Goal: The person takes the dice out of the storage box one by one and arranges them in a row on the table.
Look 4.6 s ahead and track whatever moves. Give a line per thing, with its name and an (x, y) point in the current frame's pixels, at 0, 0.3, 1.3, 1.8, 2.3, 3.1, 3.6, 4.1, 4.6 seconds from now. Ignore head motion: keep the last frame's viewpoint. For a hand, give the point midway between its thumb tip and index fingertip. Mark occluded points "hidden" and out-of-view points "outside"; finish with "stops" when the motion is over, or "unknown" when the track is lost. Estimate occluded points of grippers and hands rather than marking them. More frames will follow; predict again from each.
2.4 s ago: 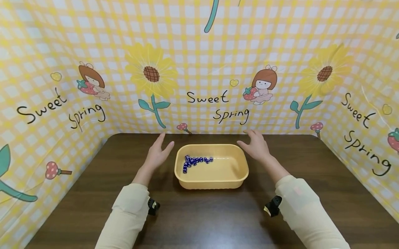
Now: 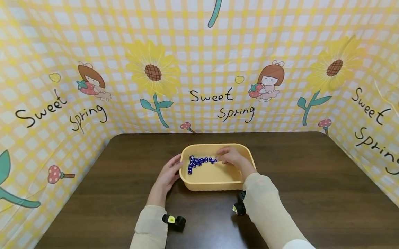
small blue die with white pips: (216, 160) (216, 160) (216, 159) (216, 159) (215, 157) (226, 144) (243, 137) (257, 142) (258, 154)
right hand: (210, 156) (210, 157) (209, 160) (208, 160) (207, 158) (218, 144) (235, 137) (250, 142) (251, 155)

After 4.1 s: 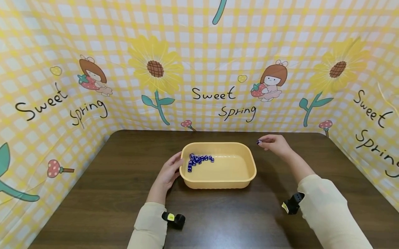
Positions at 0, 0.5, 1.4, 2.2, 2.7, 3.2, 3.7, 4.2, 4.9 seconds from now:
small blue die with white pips: (258, 142) (259, 154) (257, 165) (257, 168) (257, 168) hidden hidden hidden hidden
right hand: (251, 142) (252, 154) (249, 165) (248, 167) (248, 166) (254, 165) (259, 152) (249, 140) (225, 140)

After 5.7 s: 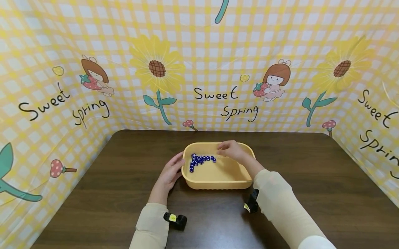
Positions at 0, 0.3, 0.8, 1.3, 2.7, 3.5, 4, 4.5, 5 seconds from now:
small blue die with white pips: (214, 160) (214, 160) (214, 160) (215, 160) (215, 154) (225, 143) (241, 135) (256, 137) (262, 145)
right hand: (211, 151) (208, 154) (207, 157) (208, 159) (207, 155) (217, 143) (233, 136) (248, 139) (254, 146)

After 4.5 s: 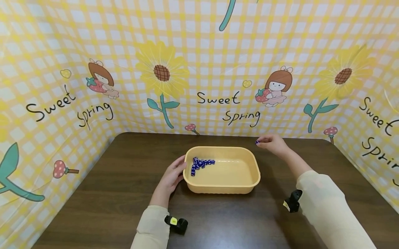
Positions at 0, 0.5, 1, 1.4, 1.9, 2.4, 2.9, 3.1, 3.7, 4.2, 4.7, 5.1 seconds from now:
small blue die with white pips: (257, 142) (264, 150) (264, 160) (265, 168) (264, 171) (263, 173) stops
right hand: (250, 143) (256, 150) (257, 160) (257, 167) (256, 171) (255, 172) (254, 172) (254, 172) (257, 168) (259, 157) (254, 148) (247, 144)

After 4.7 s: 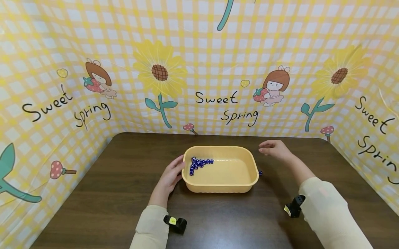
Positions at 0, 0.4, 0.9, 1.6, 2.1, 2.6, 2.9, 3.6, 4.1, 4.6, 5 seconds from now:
right hand: (252, 148) (245, 143) (233, 142) (218, 147) (211, 153) (205, 158) (204, 159) (203, 164) (203, 163) (206, 161) (209, 156)

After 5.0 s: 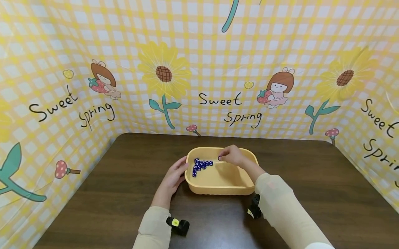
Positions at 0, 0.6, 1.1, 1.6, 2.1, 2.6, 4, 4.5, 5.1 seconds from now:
small blue die with white pips: (220, 158) (231, 149) (246, 145) (258, 148) (266, 160) (269, 169) (267, 175) stops
right hand: (212, 158) (223, 148) (238, 144) (251, 147) (259, 158) (261, 169) (258, 174) (260, 168) (260, 154)

